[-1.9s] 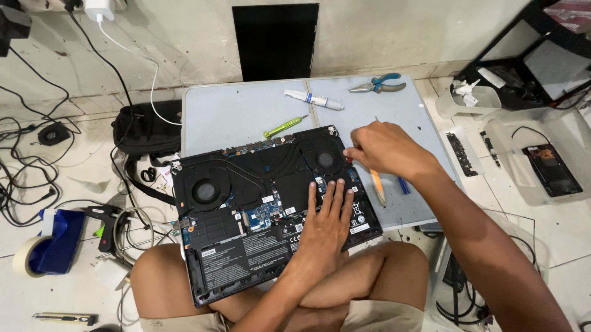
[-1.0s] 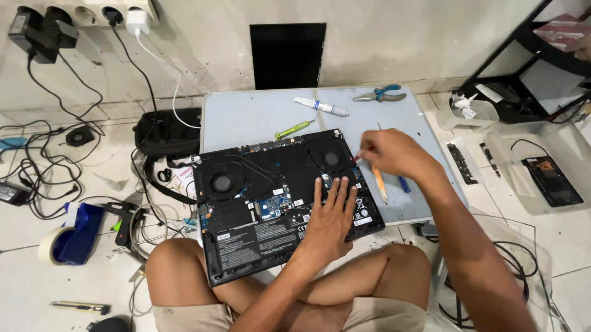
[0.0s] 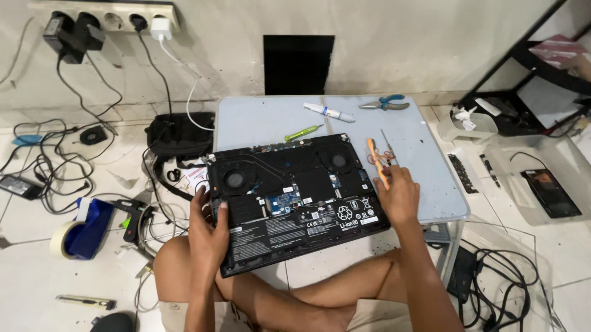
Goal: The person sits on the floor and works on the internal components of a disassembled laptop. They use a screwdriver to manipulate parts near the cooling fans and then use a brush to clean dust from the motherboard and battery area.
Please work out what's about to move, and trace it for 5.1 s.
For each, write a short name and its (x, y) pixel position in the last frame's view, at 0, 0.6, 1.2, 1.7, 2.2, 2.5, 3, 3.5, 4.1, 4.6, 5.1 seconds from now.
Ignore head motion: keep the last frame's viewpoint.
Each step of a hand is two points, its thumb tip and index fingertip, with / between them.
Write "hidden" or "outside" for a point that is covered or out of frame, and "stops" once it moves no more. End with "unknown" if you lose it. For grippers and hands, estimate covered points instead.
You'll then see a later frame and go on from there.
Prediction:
open black laptop: (295, 202) (297, 201) (296, 198) (294, 198) (287, 195) (289, 192) stops
orange toothbrush: (378, 164) (389, 155) (372, 163) (348, 158) (281, 159) (258, 166) (236, 161) (223, 175) (216, 216) (218, 226) (241, 245)
left hand: (222, 206)/(202, 187) (213, 196)/(209, 188) (214, 192)/(216, 186) (211, 192)/(214, 185) (202, 194)/(204, 176) (211, 195)/(204, 176) (205, 197)/(207, 176) (194, 195)/(204, 175) (180, 196)/(204, 176) stops
right hand: (377, 179)/(384, 174) (373, 169)/(379, 171) (372, 178)/(374, 191) (367, 182)/(362, 178) (312, 172)/(311, 168) (293, 178)/(288, 172) (269, 171)/(267, 166) (262, 182)/(259, 178) (257, 224)/(254, 215) (258, 226)/(257, 220) (279, 243)/(278, 236)

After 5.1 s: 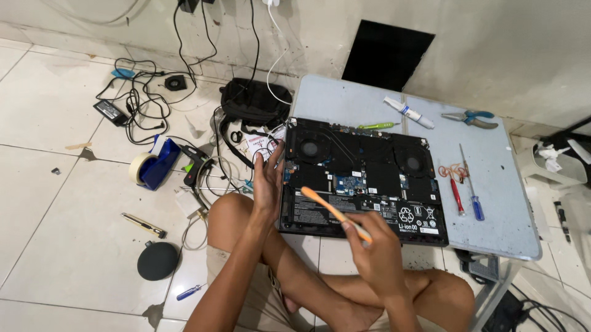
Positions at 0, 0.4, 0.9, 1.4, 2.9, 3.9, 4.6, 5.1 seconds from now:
orange toothbrush: (336, 213) (328, 244) (367, 259) (342, 260) (350, 192) (322, 139) (365, 134) (381, 149)
left hand: (258, 156)/(284, 144) (260, 156)/(285, 144) (259, 155)/(284, 144) (261, 156)/(285, 144) (263, 149)/(285, 138) (277, 153)/(283, 138) stops
right hand: (346, 225)/(344, 218) (341, 256)/(338, 249) (371, 278)/(376, 269) (346, 278)/(350, 270) (355, 203)/(359, 199) (333, 147)/(331, 144) (371, 143)/(375, 142) (388, 158)/(392, 157)

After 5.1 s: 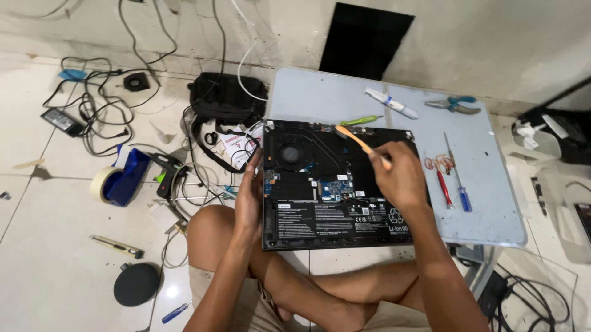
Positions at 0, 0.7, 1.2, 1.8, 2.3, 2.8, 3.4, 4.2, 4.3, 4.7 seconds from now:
orange toothbrush: (364, 147) (403, 139) (434, 143) (442, 155) (443, 192) (452, 209) (455, 222) (434, 227) (457, 226) (397, 272)
right hand: (372, 157)/(376, 154) (412, 152)/(413, 152) (443, 156)/(444, 157) (447, 168)/(449, 167) (446, 207)/(451, 205) (456, 223)/(461, 222) (460, 233)/(463, 232) (443, 239)/(441, 235) (466, 241)/(469, 238) (403, 290)/(405, 281)

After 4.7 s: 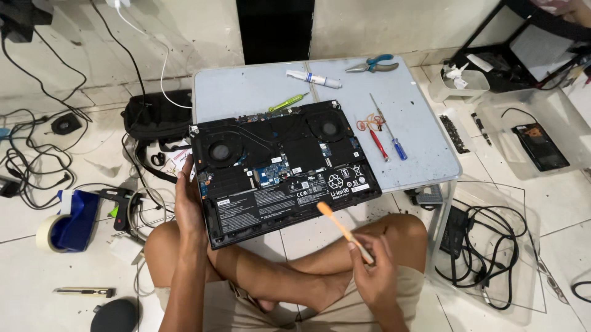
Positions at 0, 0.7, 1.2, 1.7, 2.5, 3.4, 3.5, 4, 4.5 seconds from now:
orange toothbrush: (345, 231) (327, 235) (367, 229) (368, 230) (407, 215) (388, 216) (364, 224) (356, 185) (329, 195)
left hand: (180, 174)/(191, 156) (290, 217)/(275, 183) (302, 226)/(287, 192) (308, 222)/(295, 189) (310, 221)/(297, 188) (308, 221)/(296, 188) (308, 220)/(296, 188) (306, 221)/(295, 189) (306, 229)/(292, 192)
right hand: (353, 245)/(354, 237) (335, 252)/(338, 243) (371, 245)/(375, 240) (370, 248)/(376, 240) (408, 230)/(415, 220) (392, 231)/(393, 239) (369, 243)/(371, 238) (366, 199)/(368, 195) (341, 210)/(345, 207)

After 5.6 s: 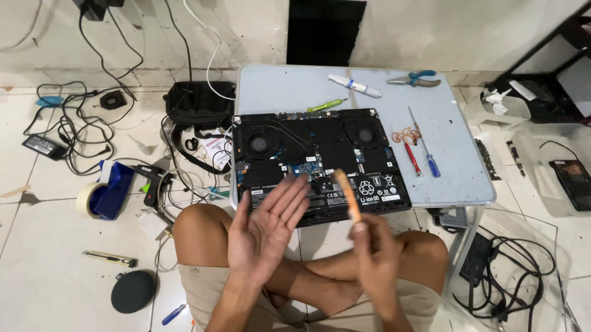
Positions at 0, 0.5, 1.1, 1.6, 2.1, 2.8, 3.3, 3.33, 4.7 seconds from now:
orange toothbrush: (351, 201) (357, 183) (396, 218) (423, 192) (333, 198) (324, 173) (336, 180) (340, 179) (446, 149)
left hand: (247, 191)/(293, 176) (316, 202)/(319, 197) (353, 222)/(359, 237) (370, 271)/(369, 287) (284, 217)/(247, 174) (295, 223)/(270, 176) (292, 219)/(270, 177) (292, 219)/(270, 177) (273, 196)/(264, 172)
right hand: (359, 226)/(356, 219) (339, 204)/(333, 197) (361, 213)/(357, 215) (422, 213)/(406, 188) (344, 216)/(349, 212) (339, 187)/(338, 182) (348, 192)/(349, 189) (348, 194)/(348, 191) (451, 161)/(452, 162)

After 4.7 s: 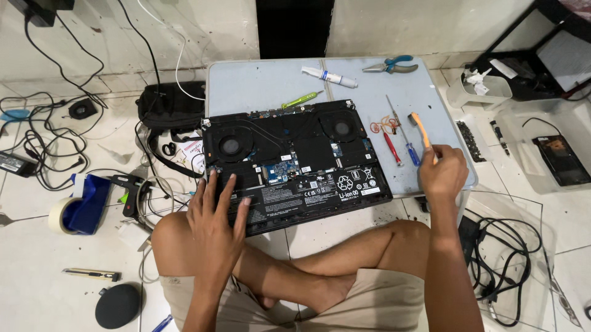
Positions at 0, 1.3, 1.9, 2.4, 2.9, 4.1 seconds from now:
open black laptop: (295, 167) (294, 166) (289, 170) (285, 167) stops
orange toothbrush: (425, 136) (406, 152) stops
red screwdriver: (392, 148) (393, 147) (326, 172) (297, 179) (261, 199) (281, 193)
left hand: (245, 201)/(234, 177) (282, 219)/(265, 189) (251, 226)/(214, 193) (247, 229)/(208, 194) (233, 246)/(212, 194) (224, 241)/(213, 195)
right hand: (431, 148)/(432, 149) (399, 152)/(395, 151) (329, 174)/(327, 168) (298, 185)/(298, 178) (258, 205)/(259, 197) (286, 192)/(284, 192)

